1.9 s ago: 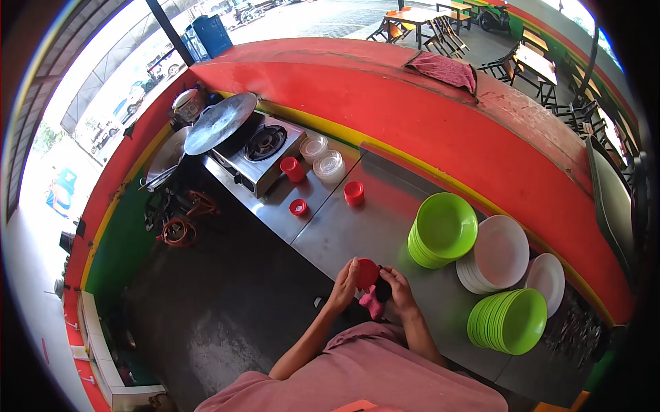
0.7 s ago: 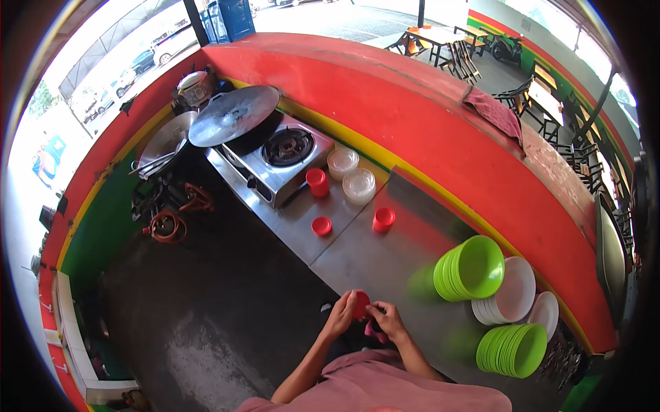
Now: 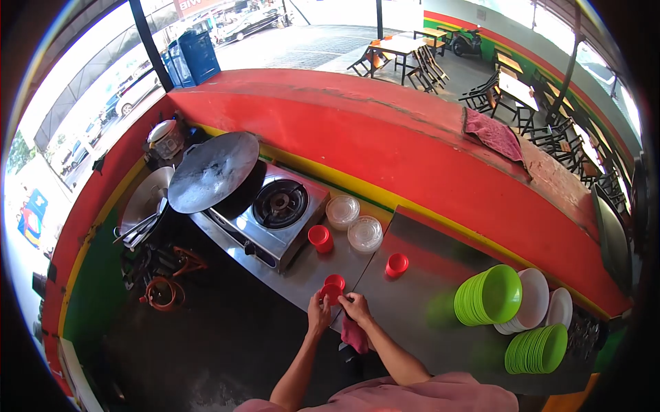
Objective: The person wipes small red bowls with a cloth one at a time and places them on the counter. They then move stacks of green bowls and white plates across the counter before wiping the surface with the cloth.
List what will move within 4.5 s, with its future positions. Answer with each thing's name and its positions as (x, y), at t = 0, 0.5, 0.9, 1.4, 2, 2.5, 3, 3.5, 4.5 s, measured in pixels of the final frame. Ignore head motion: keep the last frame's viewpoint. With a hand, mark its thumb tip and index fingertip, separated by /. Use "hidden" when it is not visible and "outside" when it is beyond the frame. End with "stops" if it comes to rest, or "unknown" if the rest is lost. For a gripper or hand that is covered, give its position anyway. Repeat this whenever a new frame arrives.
pink cloth with black trim: (354, 334) (350, 329) (353, 327) (383, 322) (390, 314) (392, 314) (390, 318) (380, 328) (341, 343)
small red bowl: (398, 263) (398, 263) (398, 263) (398, 263) (398, 263) (400, 263) (400, 277) (374, 296) (340, 316)
left hand: (328, 295)/(325, 290) (328, 287)/(319, 277) (330, 284)/(320, 279) (363, 283)/(356, 278) (399, 264)/(389, 257) (398, 265)/(391, 259) (404, 283)/(396, 276) (380, 306)/(375, 287) (343, 327)/(340, 306)
right hand: (339, 296)/(342, 300) (337, 290)/(340, 292) (353, 293)/(353, 292) (406, 287)/(409, 282) (402, 276)/(407, 269) (404, 273)/(410, 265) (408, 284)/(404, 286) (385, 296)/(380, 297) (347, 321)/(346, 311)

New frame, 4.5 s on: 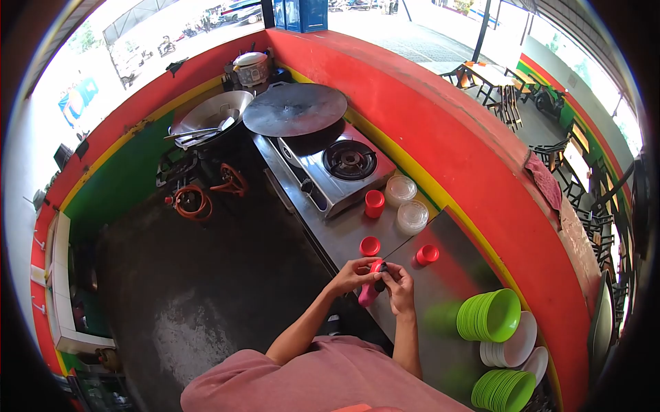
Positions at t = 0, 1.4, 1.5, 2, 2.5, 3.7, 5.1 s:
pink cloth with black trim: (369, 291) (380, 291) (379, 292) (376, 287) (370, 288) (387, 295) (434, 334)
small red bowl: (376, 268) (389, 263) (391, 263) (387, 262) (379, 262) (390, 273) (441, 310)
left hand: (380, 276)/(381, 259) (393, 278)/(392, 252) (395, 279)/(395, 252) (392, 279)/(392, 250) (383, 277)/(383, 249) (395, 281)/(396, 263) (447, 316)/(443, 303)
right hand: (384, 272)/(386, 264) (402, 265)/(399, 257) (404, 265)/(402, 257) (398, 260)/(397, 254) (395, 260)/(391, 253) (410, 280)/(410, 274) (438, 325)/(439, 316)

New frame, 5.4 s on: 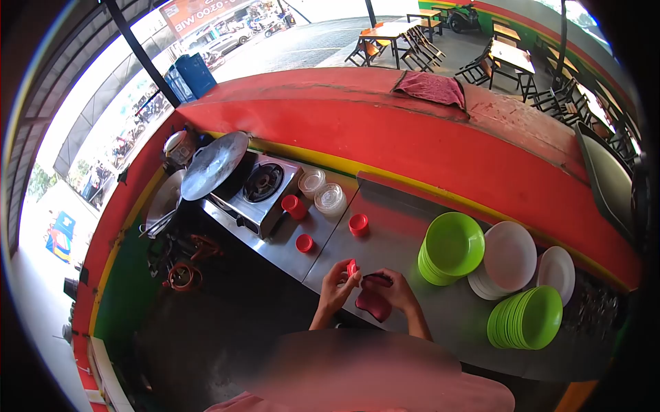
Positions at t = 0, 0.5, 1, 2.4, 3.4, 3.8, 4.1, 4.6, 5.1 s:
pink cloth with black trim: (373, 301) (370, 305) (375, 303) (385, 284) (387, 281) (387, 280) (383, 284) (379, 287) (377, 298)
small red bowl: (352, 269) (362, 278) (369, 278) (360, 286) (372, 286) (370, 280) (367, 281) (363, 282) (358, 281)
left hand: (358, 273)/(352, 261) (365, 282)/(364, 272) (374, 287)/(366, 270) (352, 271)/(364, 277) (369, 272)/(378, 278) (374, 271)/(383, 281) (365, 265)/(376, 281) (354, 263)/(375, 279) (343, 261)/(369, 273)
right hand: (367, 285)/(371, 277) (366, 288)/(365, 279) (369, 290)/(373, 277) (379, 282)/(377, 265) (380, 276)/(380, 263) (378, 274)/(380, 261) (378, 273)/(374, 264) (373, 284)/(368, 274) (371, 286)/(366, 278)

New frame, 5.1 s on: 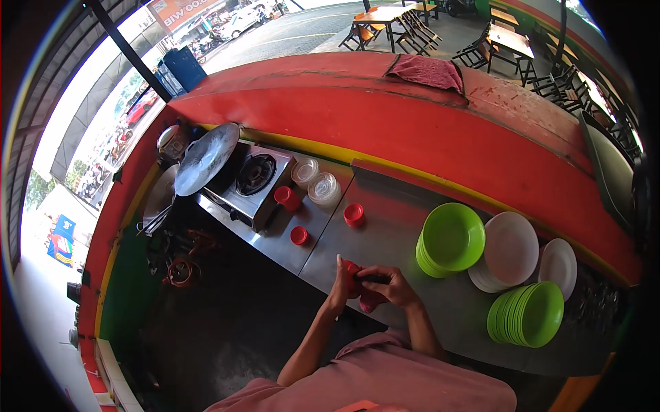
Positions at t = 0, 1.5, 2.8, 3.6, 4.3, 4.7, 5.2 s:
pink cloth with black trim: (371, 297) (378, 292) (384, 276) (341, 251) (355, 273) (366, 293) (366, 291)
small red bowl: (352, 278) (358, 281) (341, 269) (306, 248) (315, 236) (336, 226) (334, 227)
left hand: (336, 258)/(364, 269) (344, 260)/(364, 284) (322, 251)/(371, 260) (282, 229)/(318, 249) (308, 220)/(323, 236) (332, 211)/(338, 222) (325, 214)/(339, 223)
right hand: (365, 284)/(359, 276) (374, 276)/(369, 270) (393, 258)/(390, 252) (356, 231)/(355, 225) (380, 265)/(381, 258) (390, 291)/(393, 283) (392, 287)/(392, 279)

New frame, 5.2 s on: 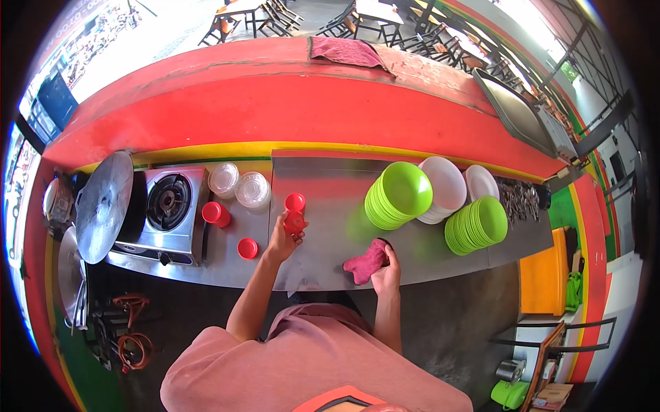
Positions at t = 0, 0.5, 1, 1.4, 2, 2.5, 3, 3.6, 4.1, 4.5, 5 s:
pink cloth with black trim: (366, 263) (361, 266) (377, 261) (359, 249) (346, 263) (328, 268) (301, 263) (290, 264) (290, 265) (290, 267) (287, 271)
small red bowl: (247, 247) (247, 247) (247, 247) (247, 247) (247, 247) (246, 246) (256, 241) (282, 256) (283, 258) (283, 263) (284, 256)
small red bowl: (294, 222) (307, 235) (316, 228) stops
left hand: (286, 211)/(300, 216) (315, 238)/(300, 227) (328, 230)/(307, 220) (316, 234)/(298, 220) (258, 249)/(246, 237) (253, 252)/(251, 245) (248, 247)/(250, 247) (273, 250)/(276, 253) (274, 251)/(278, 256) (269, 245)/(275, 261) (266, 247)/(271, 253)
right hand: (388, 247)/(384, 241) (383, 251)/(378, 246) (400, 247)/(394, 244) (378, 235)/(375, 230) (344, 269)/(350, 256) (322, 267)/(326, 257) (304, 252)/(305, 242) (295, 254)/(294, 238) (296, 251)/(293, 240) (288, 262)/(286, 247) (283, 257)/(284, 242)

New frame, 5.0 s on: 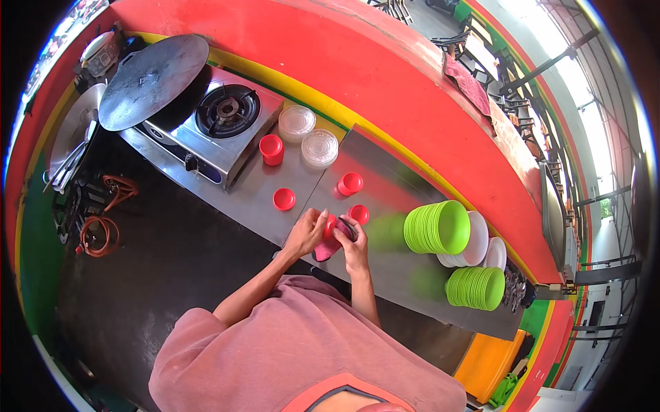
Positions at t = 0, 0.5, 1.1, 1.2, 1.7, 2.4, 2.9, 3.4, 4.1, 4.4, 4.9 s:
small red bowl: (329, 228) (332, 229) (335, 229) (335, 228) (316, 208) (323, 197) (338, 186) (348, 179) (351, 186) (353, 182) (355, 181)
left hand: (325, 212)/(320, 219) (334, 218)/(330, 218) (342, 226)/(338, 220) (342, 226)/(339, 218) (314, 199)/(318, 201) (321, 191)/(321, 192) (339, 182)/(336, 182) (353, 176)/(345, 174) (353, 184)/(346, 180) (353, 180)/(346, 177) (341, 186)/(332, 176)
right hand: (335, 230)/(342, 217) (332, 231)/(339, 212) (339, 228)/(346, 214) (339, 227)/(346, 214) (341, 234)/(346, 225) (335, 238)/(341, 232) (339, 237)/(345, 230) (340, 235)/(346, 227) (342, 233)/(347, 228) (345, 234)/(350, 229) (346, 237)/(351, 233)

